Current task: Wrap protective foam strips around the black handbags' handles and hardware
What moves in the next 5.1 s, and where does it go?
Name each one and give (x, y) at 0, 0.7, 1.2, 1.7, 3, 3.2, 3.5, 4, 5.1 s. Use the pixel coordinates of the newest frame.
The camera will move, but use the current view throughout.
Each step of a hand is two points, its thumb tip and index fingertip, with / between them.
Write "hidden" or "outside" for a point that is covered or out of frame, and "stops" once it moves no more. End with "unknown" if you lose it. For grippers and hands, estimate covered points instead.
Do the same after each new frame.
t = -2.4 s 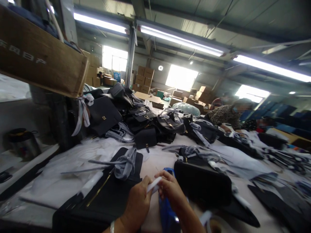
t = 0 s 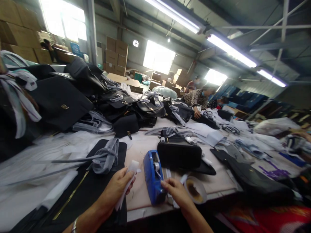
white foam strip: (128, 181) (128, 179) (130, 178) (133, 174) (125, 172) (130, 169) (127, 174) (124, 183) hidden
left hand: (137, 170)/(135, 177) (134, 168)/(136, 173) (138, 171)/(138, 177) (139, 173)/(141, 179) (129, 164)/(133, 160) (135, 169)/(131, 157) (135, 174)/(131, 159) (124, 179)/(129, 189) unknown
right hand: (162, 180)/(163, 187) (165, 203)/(170, 208) (141, 171)/(139, 176) (138, 172)/(141, 163) (139, 160)/(138, 153) (133, 164)/(131, 161) (127, 161)/(131, 168) (139, 164)/(135, 165) unknown

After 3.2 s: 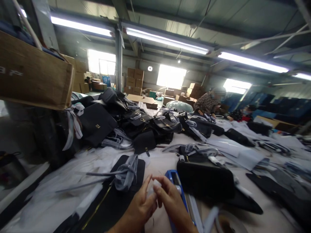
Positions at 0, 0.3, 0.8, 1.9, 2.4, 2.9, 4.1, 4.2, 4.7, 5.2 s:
white foam strip: (152, 190) (149, 195) (147, 205) hidden (153, 209) (149, 211) (146, 207) (145, 207) (145, 205) (143, 204)
left hand: (158, 189)/(152, 176) (157, 195)/(151, 178) (147, 200)/(152, 213) unknown
right hand: (155, 183)/(152, 180) (149, 180)/(152, 188) (161, 185)/(156, 185) unknown

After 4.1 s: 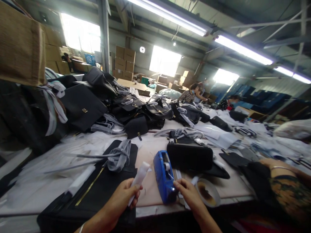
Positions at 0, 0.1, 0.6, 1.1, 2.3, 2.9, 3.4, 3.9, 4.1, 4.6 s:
white foam strip: (139, 180) (139, 180) (139, 178) (137, 178) (139, 181) (133, 176) (129, 177) (137, 181) (134, 181) (129, 176)
left hand: (143, 182)/(142, 188) (142, 181)/(142, 187) (142, 182)/(142, 186) (139, 186)/(140, 184) (143, 178)/(141, 188) (134, 175)/(137, 179) (133, 173)/(137, 177) (137, 176)/(140, 187) (138, 181)/(136, 187) (128, 183)/(127, 189)
right hand: (175, 181)/(176, 189) (176, 182)/(177, 190) (178, 193)/(180, 202) (153, 193)/(153, 201) (140, 181)/(146, 173) (138, 180)/(141, 171) (137, 174)/(136, 163) (147, 174)/(143, 173) (140, 172)/(138, 178) (134, 169)/(135, 178)

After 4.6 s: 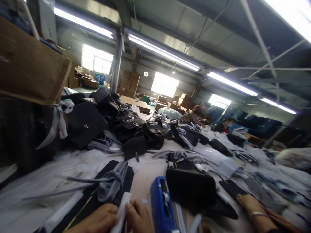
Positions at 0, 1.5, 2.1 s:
black handbag with gold zipper: (92, 201) (185, 139) (196, 155)
white foam strip: (122, 210) (155, 134) hidden
left hand: (120, 220)/(119, 229) (156, 140)/(154, 133) (180, 151)/(174, 146)
right hand: (128, 201)/(128, 213) (189, 136)/(188, 134) unknown

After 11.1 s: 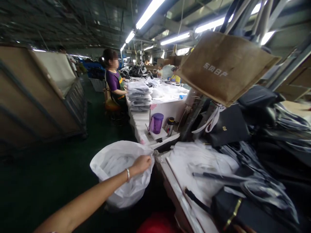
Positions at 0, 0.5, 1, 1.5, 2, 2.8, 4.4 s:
black handbag with gold zipper: (250, 212) (256, 228) outside outside outside outside outside

